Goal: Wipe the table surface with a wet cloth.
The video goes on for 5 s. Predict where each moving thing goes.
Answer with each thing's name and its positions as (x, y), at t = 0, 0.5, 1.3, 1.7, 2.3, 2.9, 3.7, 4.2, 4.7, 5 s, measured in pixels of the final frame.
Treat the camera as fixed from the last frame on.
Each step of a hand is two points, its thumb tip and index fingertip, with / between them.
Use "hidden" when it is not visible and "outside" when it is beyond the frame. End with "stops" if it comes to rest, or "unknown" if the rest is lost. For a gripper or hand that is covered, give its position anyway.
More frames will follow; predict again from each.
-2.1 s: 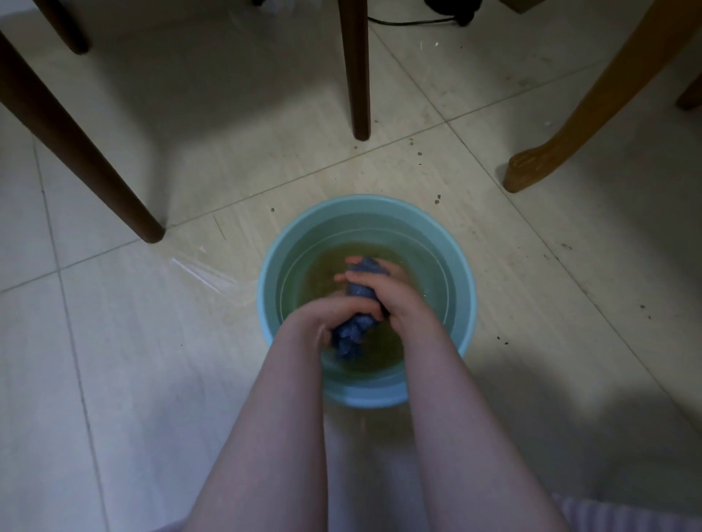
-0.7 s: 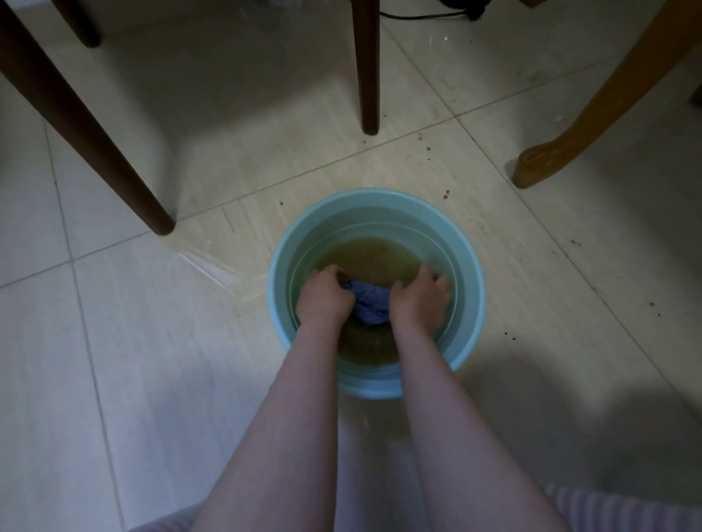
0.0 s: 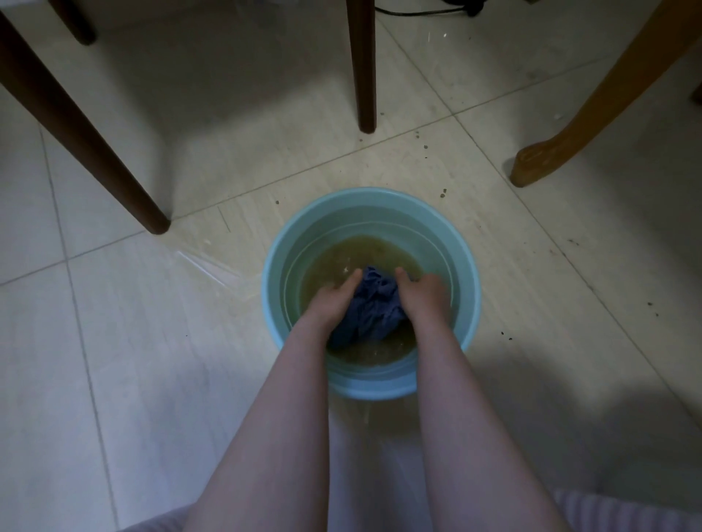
blue cleaning cloth: (371, 307) (369, 299) (350, 306) (367, 293) (353, 287) (365, 291) (353, 305) (356, 289) (363, 304) (366, 292)
left hand: (363, 273)/(355, 290) (341, 274)/(326, 281) (339, 265)/(364, 276) (360, 257)/(372, 267) (344, 250)/(375, 278) (343, 285)/(330, 279) (364, 263)/(373, 272) (344, 266)/(351, 275) (386, 309)/(377, 274) (385, 308)/(350, 260)
right hand: (400, 272)/(402, 288) (409, 271)/(410, 284) (330, 267)/(350, 289) (391, 245)/(386, 264) (346, 265)/(346, 284) (393, 283)/(411, 267) (362, 254)/(366, 271) (360, 291)/(354, 295) (348, 262)/(351, 270) (360, 262)/(361, 245)

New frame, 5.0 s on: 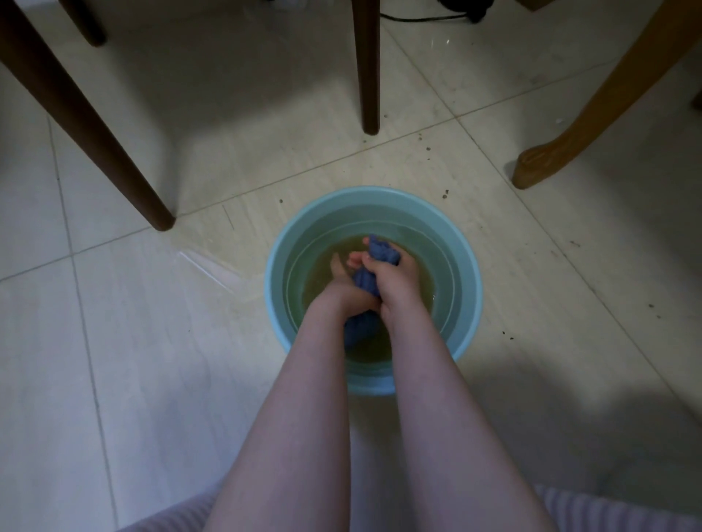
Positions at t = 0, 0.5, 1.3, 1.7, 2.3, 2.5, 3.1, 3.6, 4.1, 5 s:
blue cleaning cloth: (367, 289) (373, 287) (362, 263) (349, 277) (378, 280) (380, 282) (384, 296) (395, 274) (362, 283) (379, 292)
left hand: (387, 305)/(352, 257) (377, 277)/(380, 283) (372, 259)/(383, 259) (349, 229)/(380, 243) (394, 283)/(357, 231) (408, 280)/(394, 252) (403, 323)/(412, 305) (390, 267)/(390, 274) (381, 312)/(374, 304) (380, 296)/(379, 310)
right hand: (363, 259)/(364, 243) (390, 235)/(395, 250) (370, 203)/(360, 195) (352, 237)/(328, 248) (354, 255)/(359, 237) (369, 246)/(365, 220) (371, 224)/(374, 218) (420, 220)/(415, 205) (337, 260)/(337, 250) (398, 258)/(389, 228)

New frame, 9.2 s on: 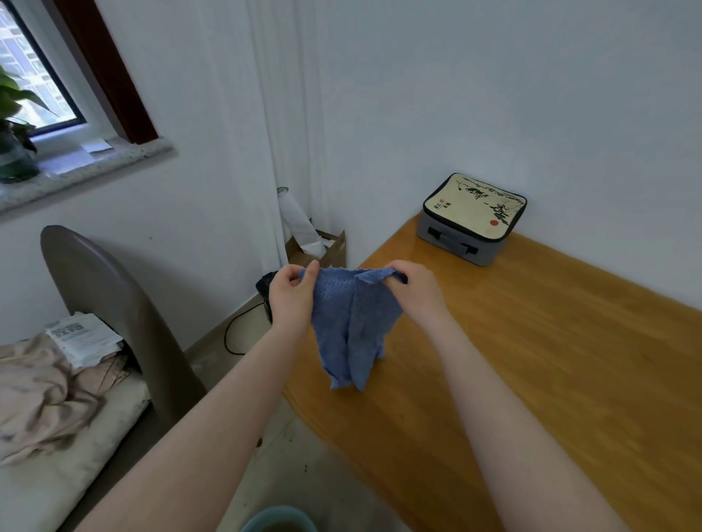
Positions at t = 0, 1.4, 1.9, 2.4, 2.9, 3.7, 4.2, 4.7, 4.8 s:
blue cleaning cloth: (353, 321) (360, 329) (360, 339) (346, 336) (358, 326) (360, 262) (356, 370) (359, 383) (358, 375)
left hand: (316, 260)/(313, 277) (352, 296)/(348, 292) (349, 308)/(352, 309) (341, 299)/(341, 298) (342, 294)/(342, 294) (330, 226)/(339, 227) (328, 418)/(333, 410) (334, 369)/(337, 361) (336, 348)/(339, 334)
right hand: (386, 273)/(379, 281) (369, 272)/(371, 299) (376, 310)/(382, 312) (366, 315)/(363, 313) (399, 297)/(393, 304) (419, 229)/(397, 228) (406, 419)/(392, 419) (400, 368)/(402, 377) (393, 345)/(392, 352)

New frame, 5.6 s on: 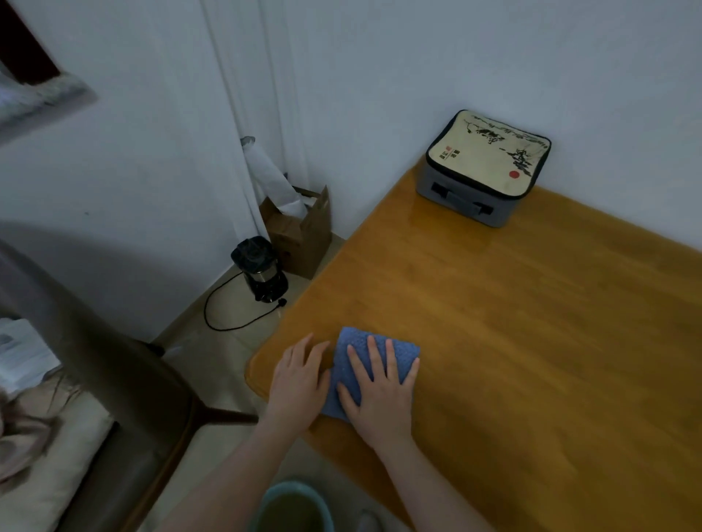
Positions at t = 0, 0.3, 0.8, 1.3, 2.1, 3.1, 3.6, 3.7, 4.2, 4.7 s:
blue cleaning cloth: (371, 375) (384, 384) (403, 309) (408, 244) (360, 281) (342, 412) (412, 333) (422, 311) (446, 246) (471, 249)
left hand: (326, 368)/(324, 341) (327, 367)/(328, 337) (367, 304)/(366, 284) (376, 255)/(375, 237) (331, 293)/(328, 272) (291, 392)/(284, 360) (355, 340)/(351, 309) (366, 320)/(362, 292) (420, 269)/(415, 248) (436, 267)/(434, 244)
right hand: (341, 383)/(354, 351) (353, 386)/(373, 357) (374, 311)/(389, 289) (392, 242)/(400, 221) (342, 280)/(342, 258) (319, 418)/(321, 381) (390, 332)/(400, 301) (401, 310)/(409, 283) (429, 244)/(437, 223) (456, 249)/(462, 228)

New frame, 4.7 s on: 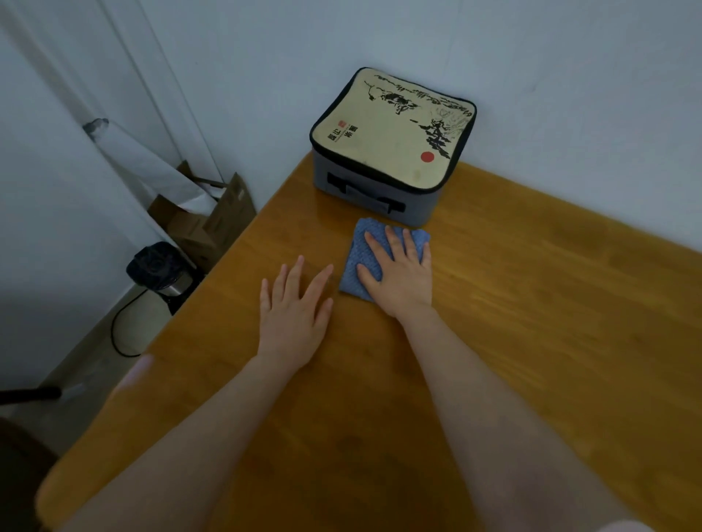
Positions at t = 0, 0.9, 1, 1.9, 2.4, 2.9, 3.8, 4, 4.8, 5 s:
blue cleaning cloth: (383, 260) (325, 409) (306, 443) outside outside (434, 442) (471, 231) (478, 213) (524, 228) (513, 259)
left hand: (328, 297)/(327, 263) (265, 403)/(266, 359) (253, 427)/(255, 380) outside/(267, 501) outside/(335, 489) (382, 425)/(377, 378) (446, 254)/(447, 228) (452, 241)/(456, 211) (482, 262)/(486, 229) (465, 287)/(471, 252)
right hand: (361, 263)/(372, 231) (293, 418)/(310, 365) (270, 457)/(287, 396) outside outside/(372, 518) (402, 448)/(414, 392) (449, 228)/(462, 202) (456, 210)/(468, 186) (499, 223)/(511, 200) (490, 256)/(501, 229)

